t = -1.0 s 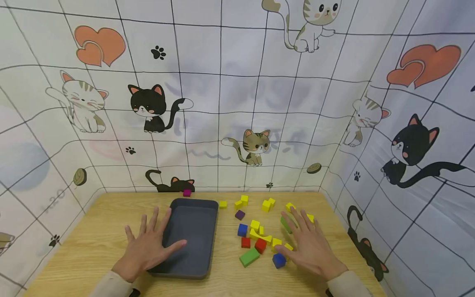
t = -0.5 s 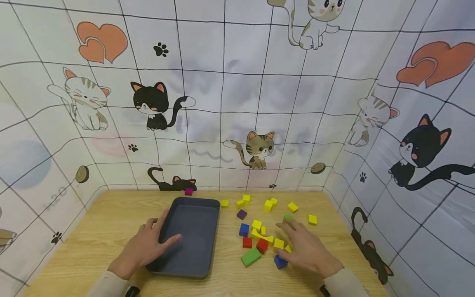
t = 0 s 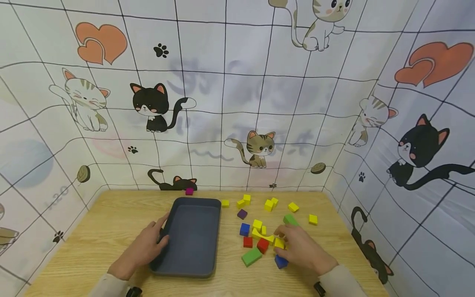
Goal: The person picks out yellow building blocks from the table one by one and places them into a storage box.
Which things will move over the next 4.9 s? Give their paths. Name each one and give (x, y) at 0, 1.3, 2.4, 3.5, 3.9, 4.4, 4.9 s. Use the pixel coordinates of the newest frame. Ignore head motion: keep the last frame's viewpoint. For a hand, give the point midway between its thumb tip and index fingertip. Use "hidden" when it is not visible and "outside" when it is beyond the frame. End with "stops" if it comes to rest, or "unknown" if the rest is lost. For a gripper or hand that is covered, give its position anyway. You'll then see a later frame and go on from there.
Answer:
yellow square block: (279, 243) (261, 231) (181, 265) stops
right hand: (277, 244) (260, 233) (180, 268) (214, 209) (223, 199) (224, 205) (225, 208)

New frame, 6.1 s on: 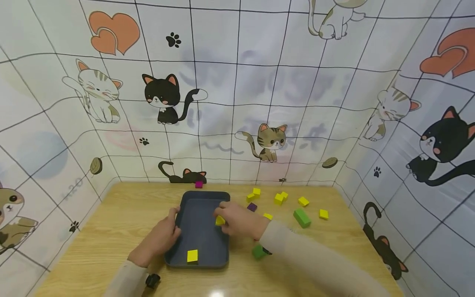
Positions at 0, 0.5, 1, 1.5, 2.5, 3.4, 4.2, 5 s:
yellow square block: (220, 220) (213, 245) (214, 250) stops
long yellow rectangular block: (301, 243) (301, 243) (301, 243) (301, 243) (301, 243) (301, 242) (293, 238) (263, 231)
right hand: (221, 223) (213, 250) (210, 250) (228, 239) (289, 239) (299, 245) (295, 237) (267, 232)

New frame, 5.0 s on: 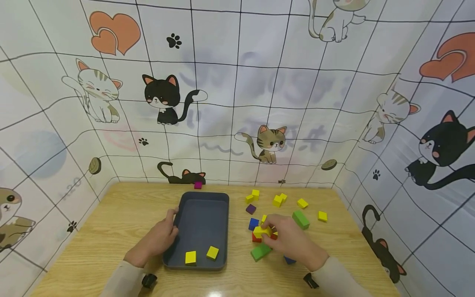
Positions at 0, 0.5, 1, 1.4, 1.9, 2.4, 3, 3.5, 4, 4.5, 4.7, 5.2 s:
long yellow rectangular block: (262, 233) (226, 231) (202, 237) (185, 241) stops
right hand: (265, 234) (231, 234) (204, 238) (189, 242) (187, 242) (199, 232) (216, 219) (237, 205) (249, 197) (252, 196) stops

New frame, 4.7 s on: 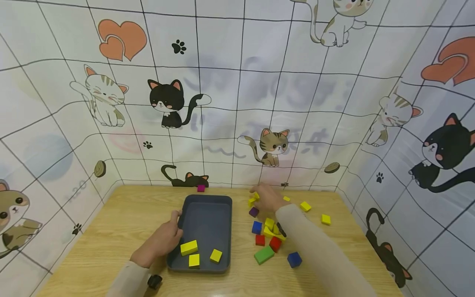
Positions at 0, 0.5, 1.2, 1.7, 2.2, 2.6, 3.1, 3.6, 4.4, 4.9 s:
yellow cube block: (256, 196) (258, 197) (260, 195) (253, 196) (235, 209) (220, 223) (208, 239) (208, 245) stops
right hand: (255, 198) (258, 200) (260, 195) (254, 198) (234, 211) (221, 224) (209, 241) (205, 246) (211, 235) (222, 220)

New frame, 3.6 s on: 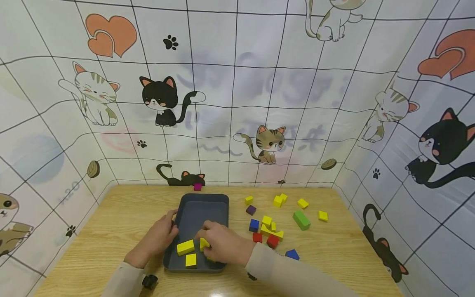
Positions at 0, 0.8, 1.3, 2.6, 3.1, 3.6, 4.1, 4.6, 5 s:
yellow square block: (249, 200) (249, 200) (249, 200) (245, 201) (245, 203) (249, 201) (251, 201) (243, 209) (235, 215)
right hand: (201, 246) (208, 234) (219, 219) (244, 202) (247, 204) (249, 202) (251, 204) (243, 212) (234, 218)

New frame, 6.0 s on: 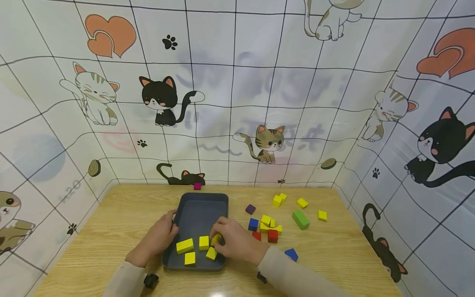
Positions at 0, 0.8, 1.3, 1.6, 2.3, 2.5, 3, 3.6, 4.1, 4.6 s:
yellow arch block: (271, 229) (271, 229) (271, 229) (271, 229) (271, 229) (266, 227) (264, 226) (262, 223) (248, 217) (217, 221)
right hand: (215, 243) (223, 234) (243, 224) (258, 220) (266, 229) (265, 229) (264, 230) (262, 224) (247, 217) (218, 220)

